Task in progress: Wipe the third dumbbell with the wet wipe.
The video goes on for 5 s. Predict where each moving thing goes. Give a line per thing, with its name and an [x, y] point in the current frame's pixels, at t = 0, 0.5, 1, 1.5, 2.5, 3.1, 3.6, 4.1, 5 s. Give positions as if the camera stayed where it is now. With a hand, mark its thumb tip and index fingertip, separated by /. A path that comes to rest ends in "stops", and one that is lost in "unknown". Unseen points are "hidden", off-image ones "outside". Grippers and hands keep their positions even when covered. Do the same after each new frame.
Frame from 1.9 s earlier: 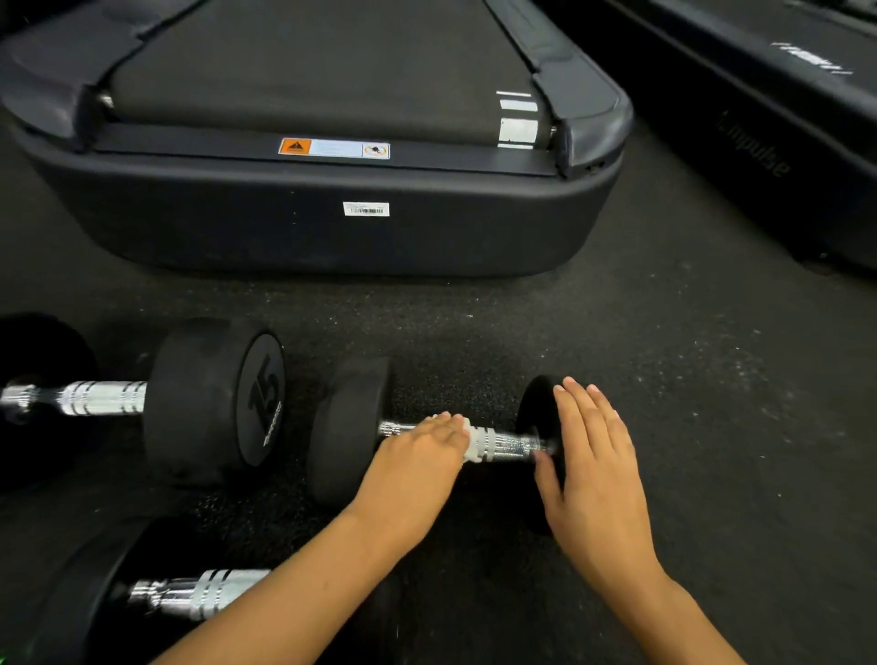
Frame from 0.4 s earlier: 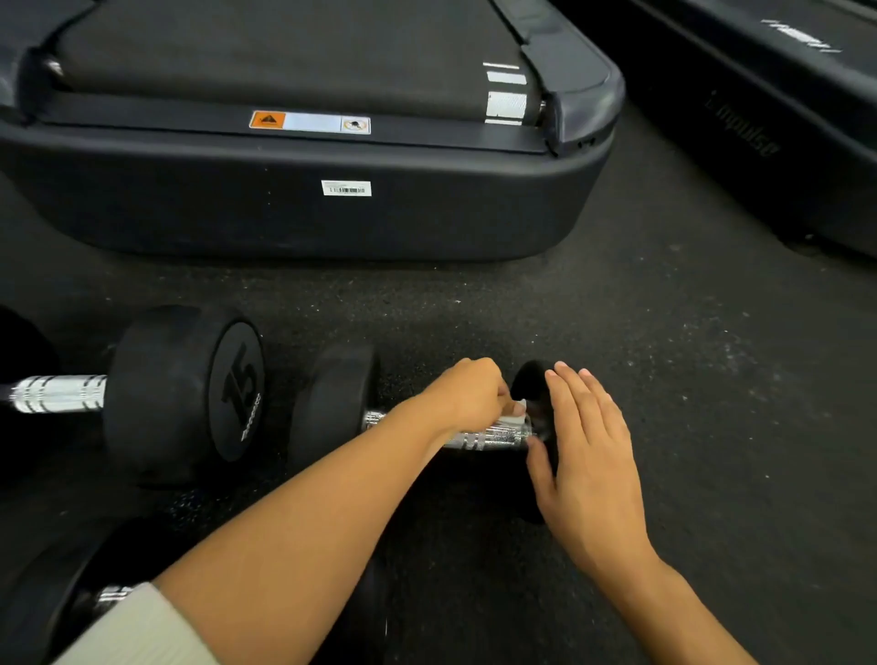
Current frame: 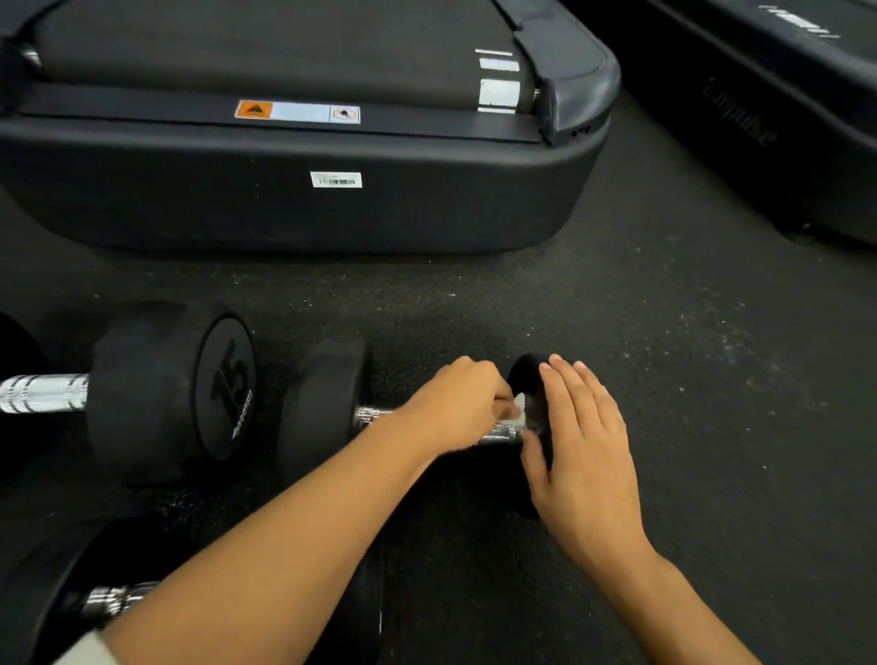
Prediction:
white wet wipe: [515, 410] [515, 433] [518, 410] [519, 422] [512, 410] [514, 406] [519, 428] [503, 432] [422, 398]
left hand: [514, 401]/[507, 420] [492, 453]/[505, 424] [506, 406]/[496, 422] [488, 451]/[505, 429] [493, 406]/[494, 397] [503, 400]/[497, 402] [520, 434]/[510, 420] [492, 458]/[493, 434] [400, 431]/[393, 316]
right hand: [531, 428]/[546, 365] [529, 428]/[546, 364] [530, 432]/[547, 367] [532, 424]/[547, 365] [533, 428]/[547, 366] [532, 430]/[545, 366] [529, 429]/[544, 367] [525, 434]/[544, 365] [436, 393]/[419, 360]

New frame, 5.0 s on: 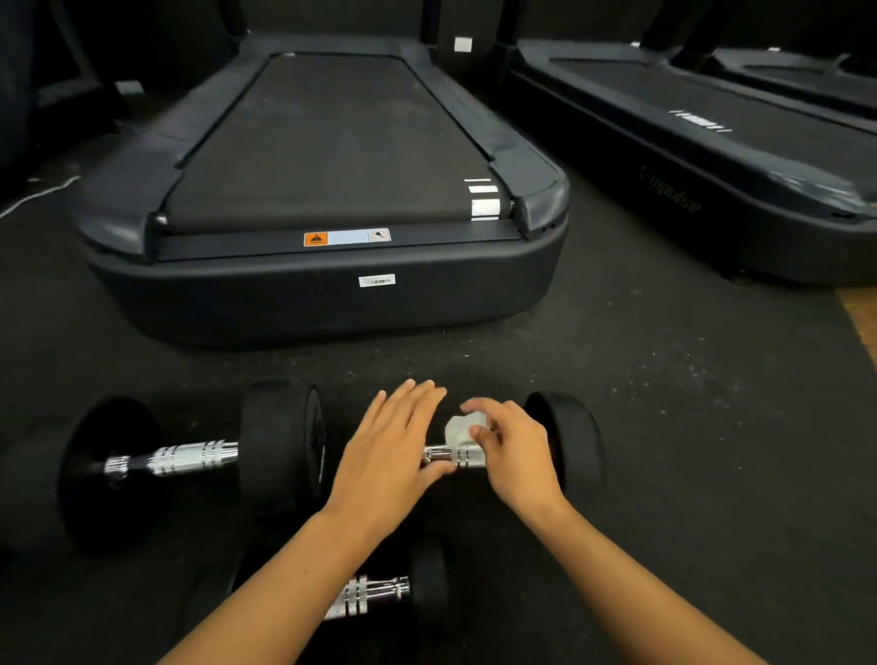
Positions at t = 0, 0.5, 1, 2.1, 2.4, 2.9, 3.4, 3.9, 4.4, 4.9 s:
white wet wipe: [466, 429] [424, 451] [429, 446] [432, 463] [433, 468] [428, 464] [442, 445] [453, 443] [449, 442] [428, 450]
left hand: [457, 451]/[445, 371] [440, 475]/[428, 400] [435, 484]/[430, 406] stops
right hand: [476, 424]/[461, 402] [435, 476]/[430, 459] [440, 448]/[432, 438] [431, 437]/[441, 452] [455, 477]/[431, 450] [452, 482]/[427, 451] [447, 440]/[447, 442] [464, 440]/[457, 446] [459, 445]/[453, 446] [450, 455]/[427, 432]

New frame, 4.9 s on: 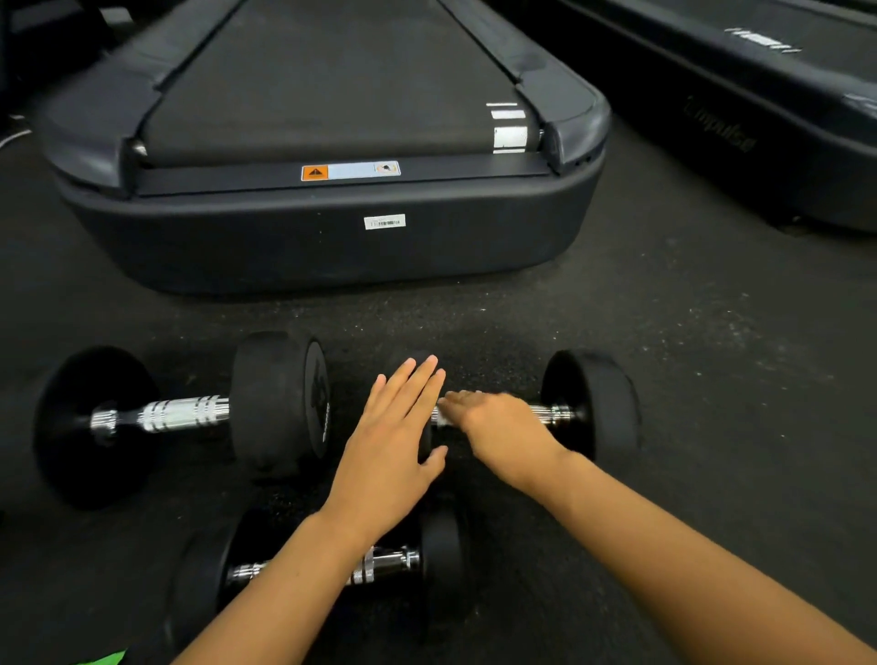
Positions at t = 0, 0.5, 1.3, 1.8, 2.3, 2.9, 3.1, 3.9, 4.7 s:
white wet wipe: [441, 411] [484, 406] [473, 416] [466, 422] [448, 409] [462, 414] [466, 416] [516, 413] [529, 402]
left hand: [447, 445]/[443, 365] [450, 442]/[445, 363] [444, 448]/[443, 369] [446, 447]/[443, 370] [444, 447]/[443, 369] [443, 449]/[442, 370] [464, 455]/[445, 362] [517, 420]/[521, 379] [523, 397]/[524, 403]
right hand: [466, 417]/[440, 391] [500, 401]/[481, 399] [488, 435]/[470, 424] [496, 444]/[468, 412] [464, 408]/[448, 401] [455, 419]/[436, 393] [496, 423]/[457, 399] [574, 392]/[577, 351] [579, 392]/[582, 353]

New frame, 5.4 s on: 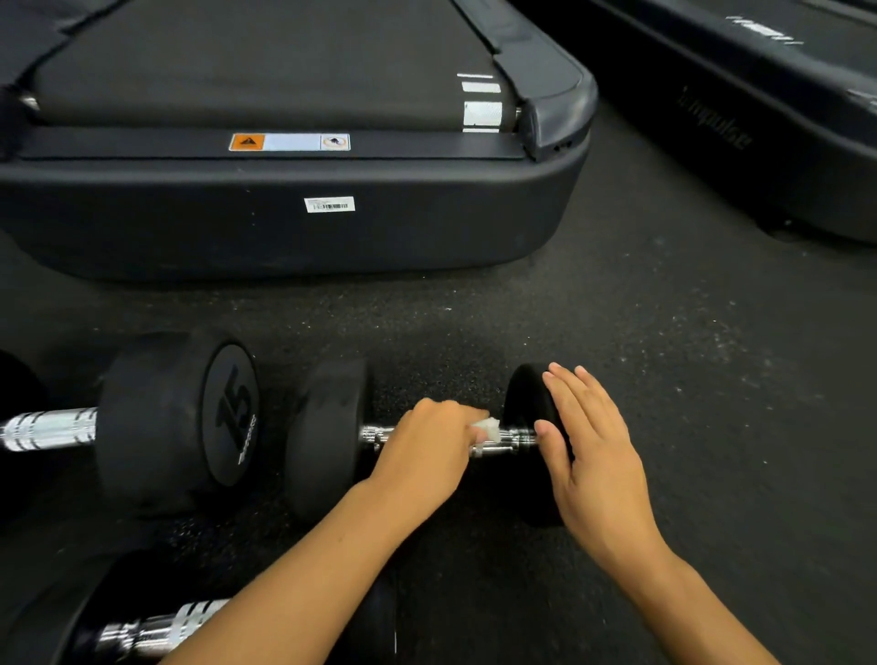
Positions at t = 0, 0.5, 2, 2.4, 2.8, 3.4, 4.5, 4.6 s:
white wet wipe: [485, 431] [492, 440] [505, 450] [512, 434] [518, 420] [501, 444] [505, 419] [506, 420]
left hand: [471, 425]/[486, 430] [488, 455]/[498, 425] [516, 442]/[516, 439] [518, 413]/[510, 422] [501, 413]/[496, 427] [479, 479]/[498, 439] [509, 407]/[483, 434] [509, 408]/[488, 424]

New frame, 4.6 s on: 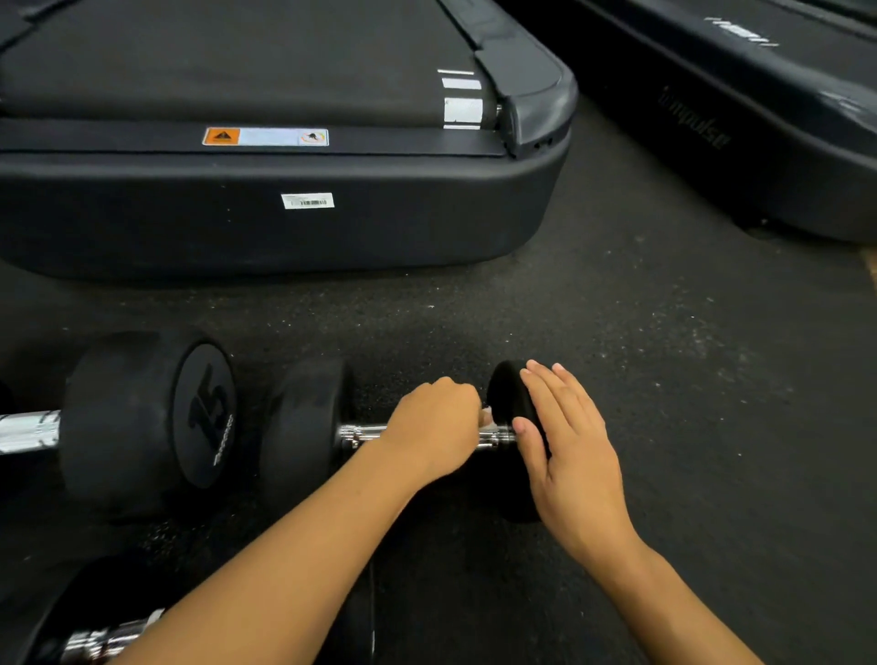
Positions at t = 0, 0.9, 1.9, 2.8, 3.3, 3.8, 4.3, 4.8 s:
white wet wipe: [486, 417] [488, 439] [490, 439] [409, 439] [375, 433] [376, 437] [401, 437] [400, 434]
left hand: [488, 405]/[468, 421] [473, 471]/[482, 438] [494, 435]/[508, 386] [358, 458]/[352, 364] [356, 460]/[348, 366] stops
right hand: [518, 412]/[521, 365] [519, 413]/[521, 365] [515, 416]/[522, 363] [430, 494]/[419, 430] [390, 440]/[372, 408] [394, 442]/[362, 402] [427, 448]/[400, 407] [417, 430]/[405, 386]

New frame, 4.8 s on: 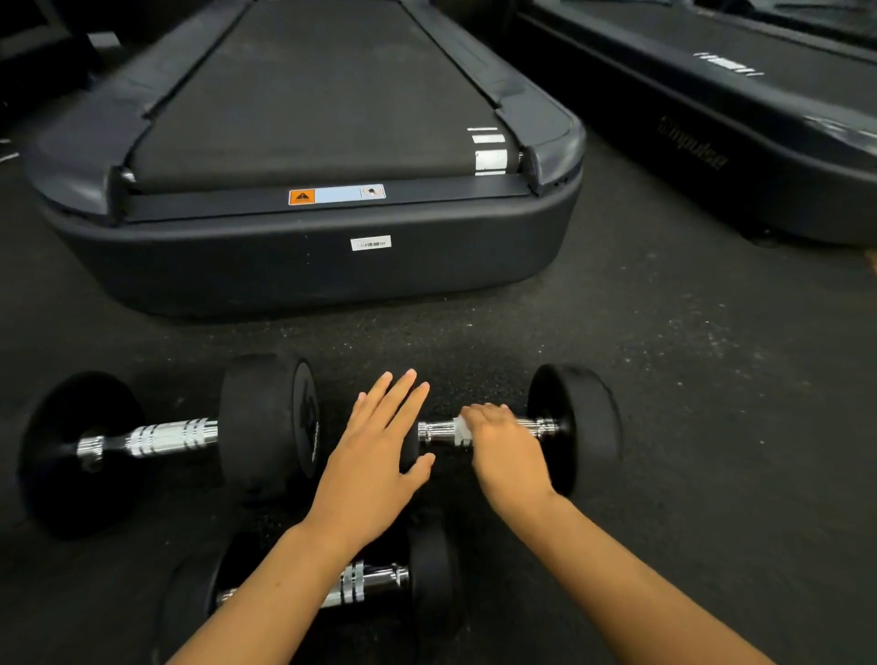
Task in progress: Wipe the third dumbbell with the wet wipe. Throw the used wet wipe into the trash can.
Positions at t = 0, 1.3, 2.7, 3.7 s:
white wet wipe: [463, 429] [505, 430] [465, 467] hidden
right hand: [478, 425]/[464, 390] [521, 428]/[514, 389] [477, 465]/[455, 442] unknown

